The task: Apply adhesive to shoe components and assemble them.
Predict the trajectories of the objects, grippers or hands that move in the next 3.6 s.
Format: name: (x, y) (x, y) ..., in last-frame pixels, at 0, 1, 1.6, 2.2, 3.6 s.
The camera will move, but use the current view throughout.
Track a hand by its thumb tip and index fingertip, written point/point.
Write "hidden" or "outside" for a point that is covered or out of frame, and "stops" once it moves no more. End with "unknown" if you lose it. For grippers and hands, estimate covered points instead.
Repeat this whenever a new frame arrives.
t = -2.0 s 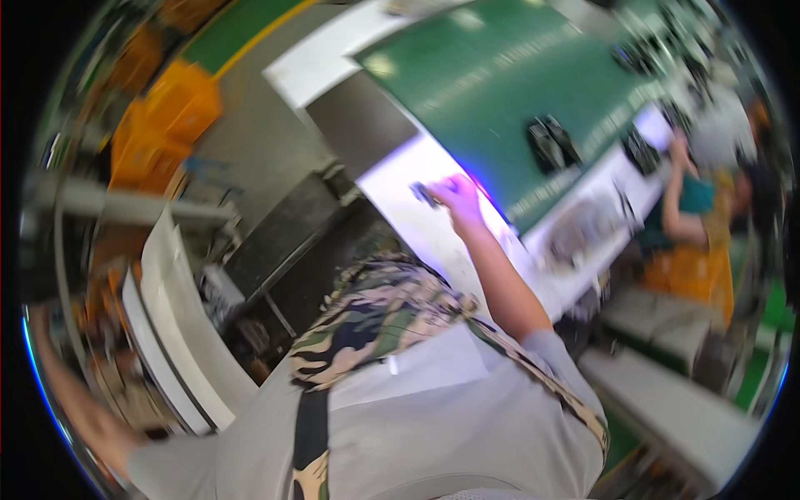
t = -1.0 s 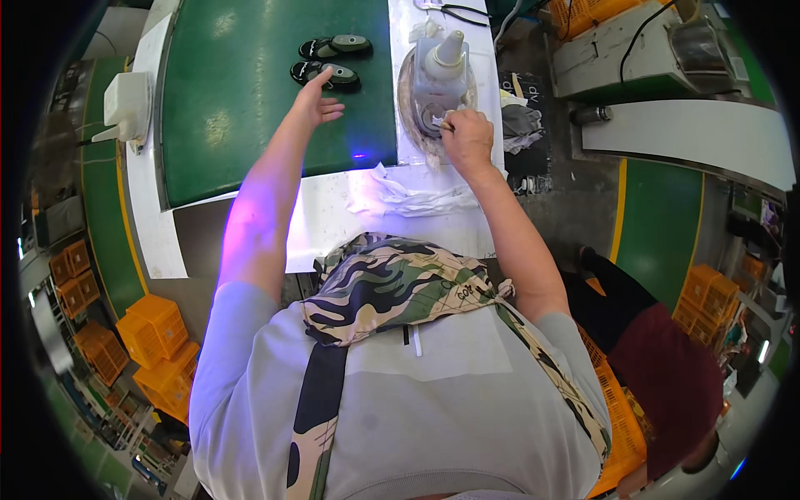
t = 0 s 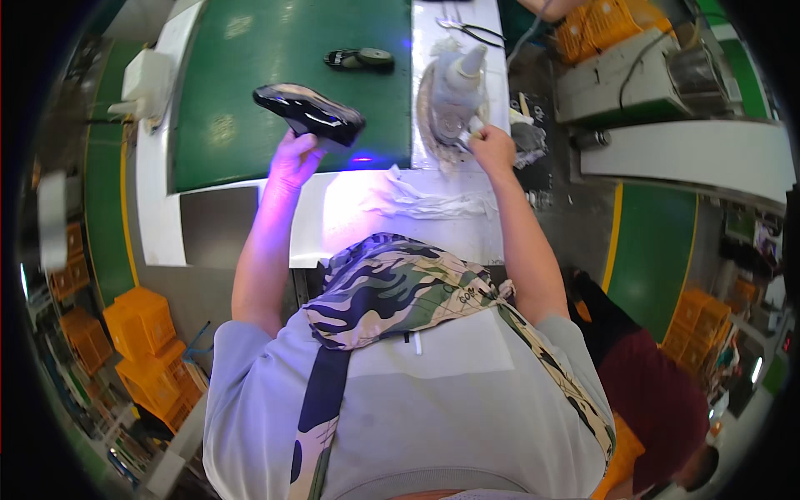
small brush with white cloth wad: (471, 132) (246, 245) (255, 222) (268, 199) (273, 278)
glossy black shoe on green last: (310, 114) (246, 348) (253, 283) (277, 301) (262, 315)
left hand: (315, 136)/(323, 111) (253, 280)/(225, 280) (273, 254)/(252, 235) (300, 297)/(289, 260) (252, 273)/(273, 257)
right hand: (472, 139)/(477, 138) (249, 243)/(253, 225) (260, 228)/(264, 209) (272, 202)/(278, 189) (280, 280)/(279, 263)

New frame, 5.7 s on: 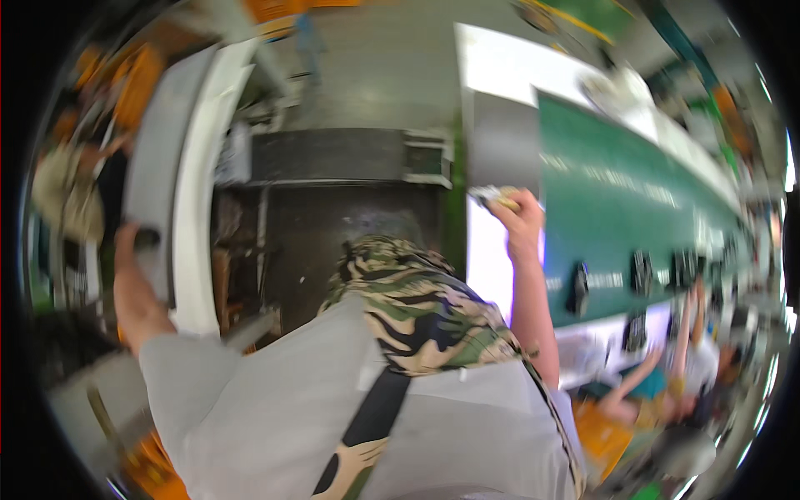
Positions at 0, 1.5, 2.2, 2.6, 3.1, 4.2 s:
small brush with white cloth wad: (492, 197) (566, 378) (631, 297) (599, 260) (583, 223) (525, 215)
glossy black shoe on green last: (579, 287) (622, 275) (603, 295) (574, 252) (539, 216) (494, 195)
left hand: (148, 229)/(143, 227) (615, 267)/(614, 270) (594, 278)/(620, 275) (568, 235)/(590, 228) (514, 217)/(540, 198) (494, 179)/(500, 191)
right hand: (489, 204)/(503, 202) (565, 380)/(564, 385) (627, 301)/(630, 307) (600, 264)/(607, 267) (581, 230)/(592, 233) (522, 224)/(540, 225)

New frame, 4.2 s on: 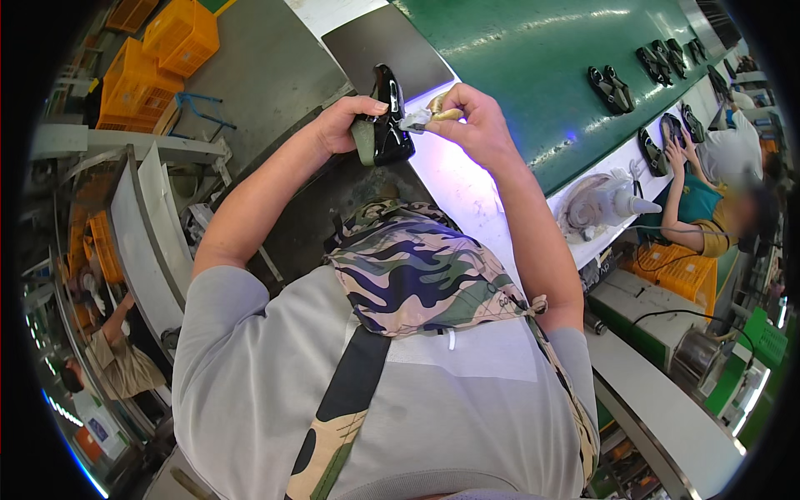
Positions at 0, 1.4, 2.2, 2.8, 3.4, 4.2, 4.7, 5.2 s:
small brush with white cloth wad: (428, 119) (421, 113) (428, 125) (526, 189) (557, 233) (557, 252) (570, 250) (589, 226)
glossy black shoe on green last: (385, 121) (328, 145) (144, 332) hidden hidden hidden hidden hidden
glossy black shoe on green last: (606, 91) (606, 91) (606, 91) (606, 91) (606, 91) (606, 91) (580, 89) (556, 113)
left hand: (382, 107)/(399, 113) (289, 139)/(329, 115) (134, 320)/(129, 322) (390, 169)/(384, 142) (441, 163)/(444, 145) (597, 101)/(571, 102) (595, 98)/(586, 98) (550, 115)/(556, 120)
right hand: (431, 128)/(448, 118) (425, 120)/(439, 113) (428, 130)/(440, 125) (527, 187)/(533, 192) (561, 232)/(563, 239) (559, 251)/(562, 258) (571, 249)/(572, 257) (587, 228)/(592, 232)

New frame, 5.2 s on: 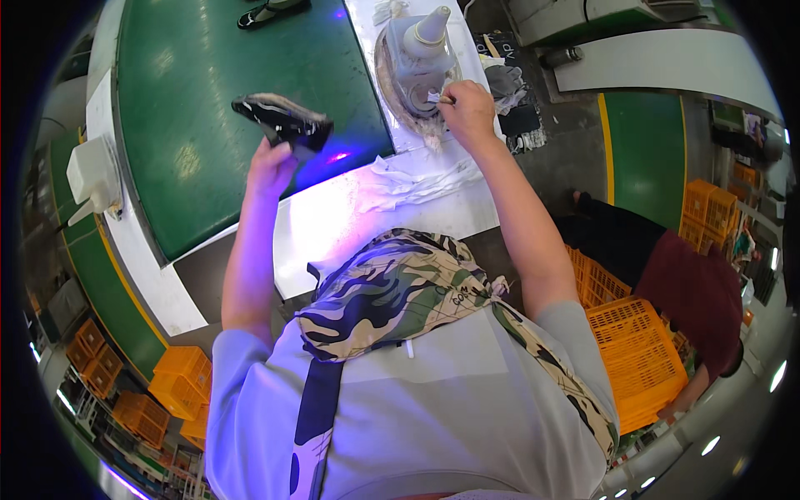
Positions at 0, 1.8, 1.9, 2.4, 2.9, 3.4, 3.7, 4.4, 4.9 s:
small brush with white cloth wad: (440, 99) (317, 158) (305, 169) (290, 238) (303, 227) (304, 195) (297, 201) (313, 238) (342, 259)
glossy black shoe on green last: (284, 122) (305, 301) (303, 312) (302, 340) (301, 283) (321, 280) (311, 285) (297, 289) (336, 287)
left hand: (285, 144)/(293, 119) (304, 235)/(276, 237) (298, 246)/(271, 248) (294, 271)/(267, 276) (307, 246)/(285, 226) (334, 274)/(318, 243) (323, 275)/(315, 237) (284, 256)/(291, 224) (307, 256)/(327, 234)
right hand: (443, 102)/(449, 97) (321, 167)/(328, 148) (310, 175)/(318, 157) (299, 240)/(302, 223) (307, 234)/(320, 212) (312, 199)/(322, 181) (305, 204)/(315, 187) (320, 239)/(323, 222) (352, 261)/(355, 245)

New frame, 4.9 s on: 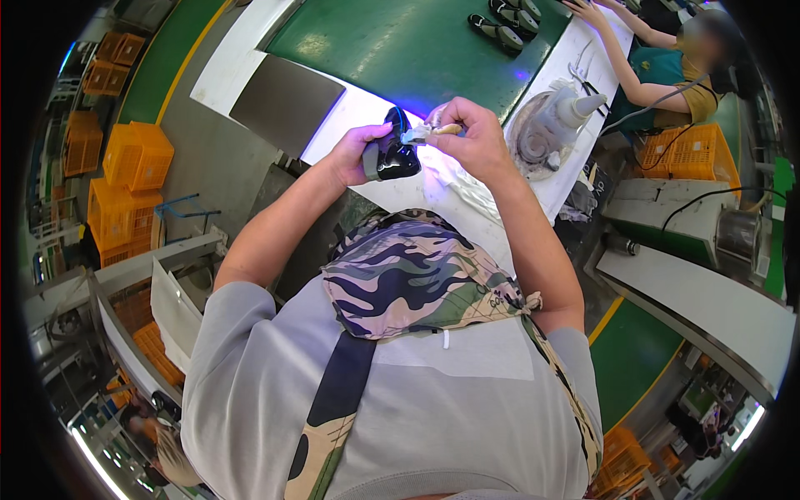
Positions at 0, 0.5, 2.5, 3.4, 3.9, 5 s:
small brush with white cloth wad: (429, 131) (429, 160) (391, 131) (529, 187) (551, 138) (429, 54)
glossy black shoe on green last: (392, 149) (386, 172) hidden hidden hidden hidden
glossy black shoe on green last: (495, 32) (495, 32) (495, 32) (502, 33) (516, 3) (377, 7)
left hand: (389, 124)/(411, 133) (375, 151)/(399, 158) (119, 267)/(112, 270) (498, 40)/(483, 56) (469, 39)/(482, 38) (394, 73)/(394, 46)
right hand: (432, 140)/(446, 133) (434, 170)/(451, 158) (395, 123)/(406, 119) (532, 186)/(539, 194) (549, 139)/(558, 146) (432, 55)/(443, 50)

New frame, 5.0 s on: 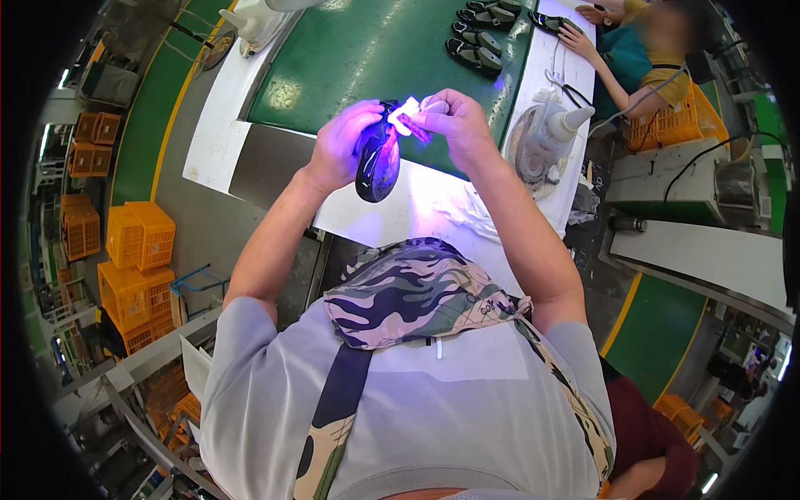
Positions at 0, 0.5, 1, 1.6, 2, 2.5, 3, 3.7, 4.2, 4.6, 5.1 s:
small brush with white cloth wad: (414, 115) (427, 123) (437, 110) (427, 117) (411, 134) (422, 144) (445, 167) (443, 214) (376, 242) (332, 231) (324, 239)
glossy black shoe on green last: (378, 155) (398, 149) (401, 167) (387, 182) (379, 192) (408, 203) (456, 216) (478, 318) (310, 373) (204, 468) (198, 460)
left hand: (384, 141)/(379, 116) (384, 143)/(389, 122) (389, 196)/(404, 156) (381, 198)/(402, 157) (375, 179)/(398, 151) (386, 170)/(409, 151) (399, 167)/(422, 164) (392, 225)/(410, 218) (326, 256)/(355, 241) (260, 317)/(268, 289) (211, 396)/(205, 390)
right hand: (418, 116)/(427, 108) (428, 126)/(439, 118) (434, 116)/(448, 110) (428, 122)/(442, 117) (414, 139)/(426, 133) (426, 147)/(437, 140) (447, 172)/(459, 162) (448, 219)/(458, 204) (385, 245)/(393, 232) (339, 234)/(342, 222) (325, 239)/(326, 229)

